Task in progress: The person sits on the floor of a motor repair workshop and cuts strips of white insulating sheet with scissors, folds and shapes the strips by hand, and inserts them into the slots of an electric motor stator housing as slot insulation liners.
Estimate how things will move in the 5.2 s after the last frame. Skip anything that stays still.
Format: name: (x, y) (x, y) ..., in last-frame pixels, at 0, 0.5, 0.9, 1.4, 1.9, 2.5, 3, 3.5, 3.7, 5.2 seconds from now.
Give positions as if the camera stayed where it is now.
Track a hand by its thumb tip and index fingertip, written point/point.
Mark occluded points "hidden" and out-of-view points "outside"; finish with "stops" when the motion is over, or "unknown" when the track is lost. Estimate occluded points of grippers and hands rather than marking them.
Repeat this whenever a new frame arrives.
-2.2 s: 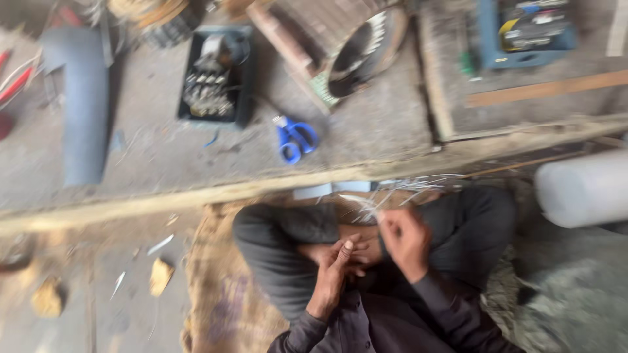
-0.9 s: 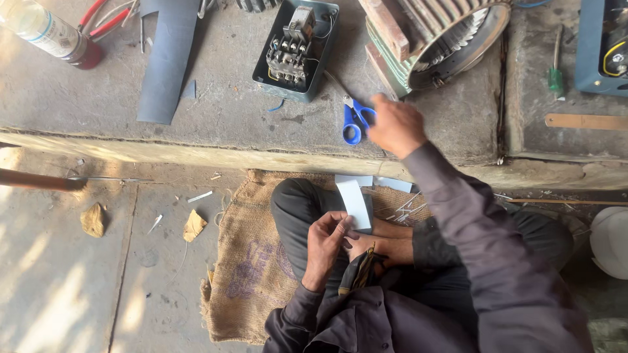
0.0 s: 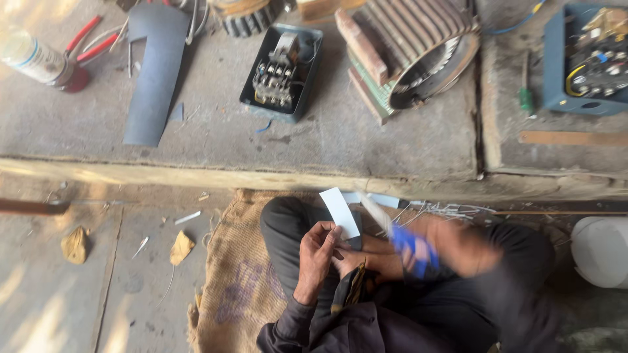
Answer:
blue-handled scissors: (398, 236) (422, 273) (396, 269) (407, 266) (407, 266) (408, 263) (406, 263) (405, 263) (402, 264) outside
white insulating strip: (339, 213) (380, 196) (378, 200) (383, 204) (393, 208) (395, 207) (396, 207) (396, 207) (391, 207) hidden
left hand: (337, 230)/(340, 231) (374, 214)/(375, 216) (371, 217)/(371, 219) (375, 221)/(373, 221) (385, 224)/(381, 228) (387, 224)/(383, 227) stops
right hand: (410, 224)/(393, 239) (446, 299)/(400, 263) (400, 282)/(377, 253) (409, 284)/(385, 254) (399, 286)/(388, 255) (397, 282)/(391, 252) (393, 282)/(391, 255) (393, 281)/(391, 257) (391, 283)/(389, 258) outside/(473, 315)

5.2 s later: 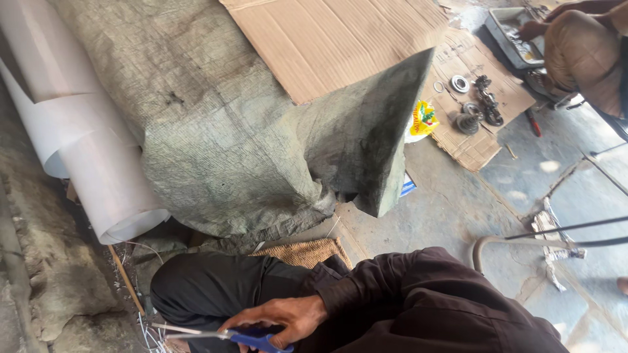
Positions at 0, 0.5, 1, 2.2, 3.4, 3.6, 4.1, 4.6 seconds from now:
blue-handled scissors: (228, 335) outside outside outside outside outside outside outside
right hand: (271, 349)/(226, 329) outside outside outside outside outside outside outside

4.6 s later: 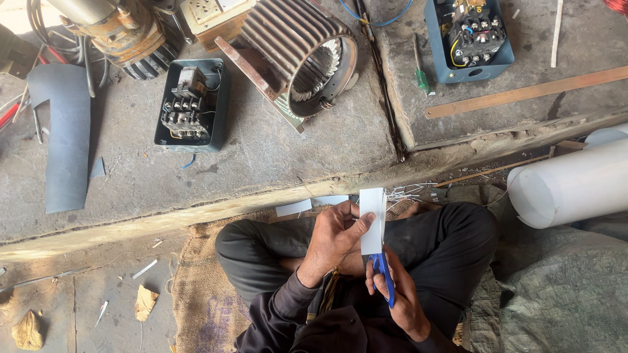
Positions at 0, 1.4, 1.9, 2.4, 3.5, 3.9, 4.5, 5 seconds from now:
blue-handled scissors: (381, 251) (383, 237) (400, 207) (423, 195) (381, 235) (381, 237) (378, 238) (417, 256)
white insulating strip: (372, 221) (369, 233) (358, 257) (362, 213) (351, 202) (352, 203) (348, 202) (306, 209)
left hand: (371, 218)/(368, 222) (369, 212)/(367, 215) (370, 240)/(368, 236) (375, 221)/(378, 211) (364, 204)/(368, 199) (366, 205)/(368, 200) (362, 205)/(364, 199) (320, 209)/(322, 205)
right hand: (378, 273)/(371, 243) (373, 265)/(373, 240) (387, 236)/(391, 202) (395, 214)/(408, 189) (375, 257)/(369, 228) (374, 258)/(369, 230) (368, 261)/(375, 232) (425, 277)/(426, 252)

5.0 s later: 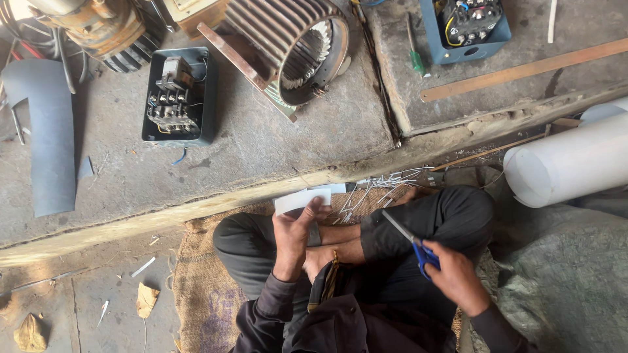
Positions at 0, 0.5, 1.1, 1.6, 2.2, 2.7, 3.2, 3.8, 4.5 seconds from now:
blue-handled scissors: (415, 243) (346, 233) stops
white insulating strip: (302, 201) (335, 209) (364, 235) (375, 240) (373, 241) (374, 243) (373, 244) (367, 236) (375, 237)
left hand: (317, 201)/(319, 196) (340, 220)/(342, 208) (357, 214)/(360, 212) (366, 217)/(369, 212) (368, 220)/(368, 211) (369, 221)/(370, 213) (371, 222)/(372, 214) (366, 217)/(371, 215) (365, 217)/(368, 206)
right hand: (424, 263)/(424, 238) (365, 240)/(361, 221) (375, 215)/(372, 207) (377, 214)/(377, 209) (379, 221)/(376, 210) (380, 221)/(379, 212) (381, 222)/(381, 214) (381, 220)/(378, 213) (385, 219)/(379, 206)

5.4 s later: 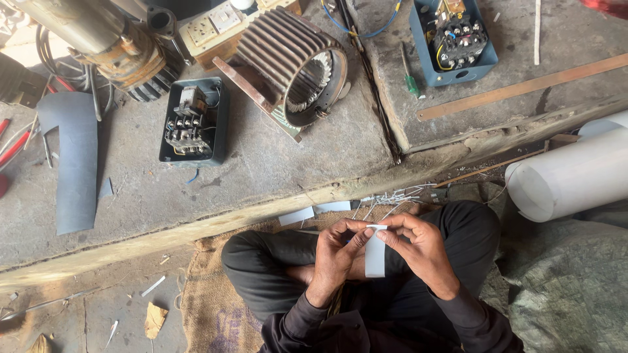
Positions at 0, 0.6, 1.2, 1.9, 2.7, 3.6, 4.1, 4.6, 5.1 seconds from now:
white insulating strip: (375, 251) (378, 252) (376, 251) (377, 252) hidden (391, 143) (392, 145) stops
long rusty metal ruler: (530, 85) (530, 85) (530, 85) (530, 85) (530, 85) (569, 88) (566, 87) (559, 71) (560, 74)
left hand: (370, 233)/(372, 228) (377, 236)/(377, 226) (375, 230)/(372, 222) (376, 227)/(372, 223) (362, 209)/(366, 204) (434, 168)/(413, 135) (433, 172)/(412, 139) (434, 177)/(415, 144) (433, 179)/(415, 145)
right hand: (381, 236)/(380, 226) (384, 231)/(385, 224) (381, 232)/(383, 222) (382, 229)/(385, 220) (417, 195)/(416, 182) (418, 122)/(426, 111) (416, 132)/(417, 127) (417, 137)/(415, 131) (413, 131)/(413, 125)

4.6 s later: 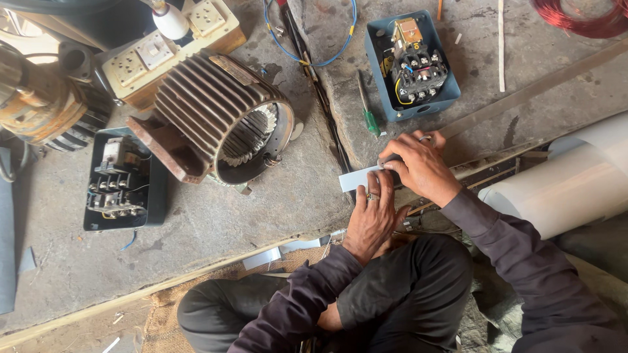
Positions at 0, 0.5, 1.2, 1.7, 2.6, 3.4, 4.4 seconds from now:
white insulating strip: (361, 177) (364, 177) (363, 171) (361, 176) (363, 169) (389, 246) (384, 267)
long rusty metal ruler: (530, 95) (530, 99) (538, 112) (526, 109) (522, 108) (519, 117) (519, 117)
left hand: (407, 206)/(385, 172) (407, 208)/(386, 174) (395, 199)/(378, 162) (394, 208)/(374, 172) (393, 191)/(378, 157) (384, 248)/(383, 242) (380, 275)/(374, 265)
right hand: (387, 164)/(385, 158) (383, 158)/(382, 152) (377, 155)/(377, 151) (381, 171)/(379, 164) (372, 151)/(373, 146) (418, 247)/(391, 245) (394, 265)/(398, 259)

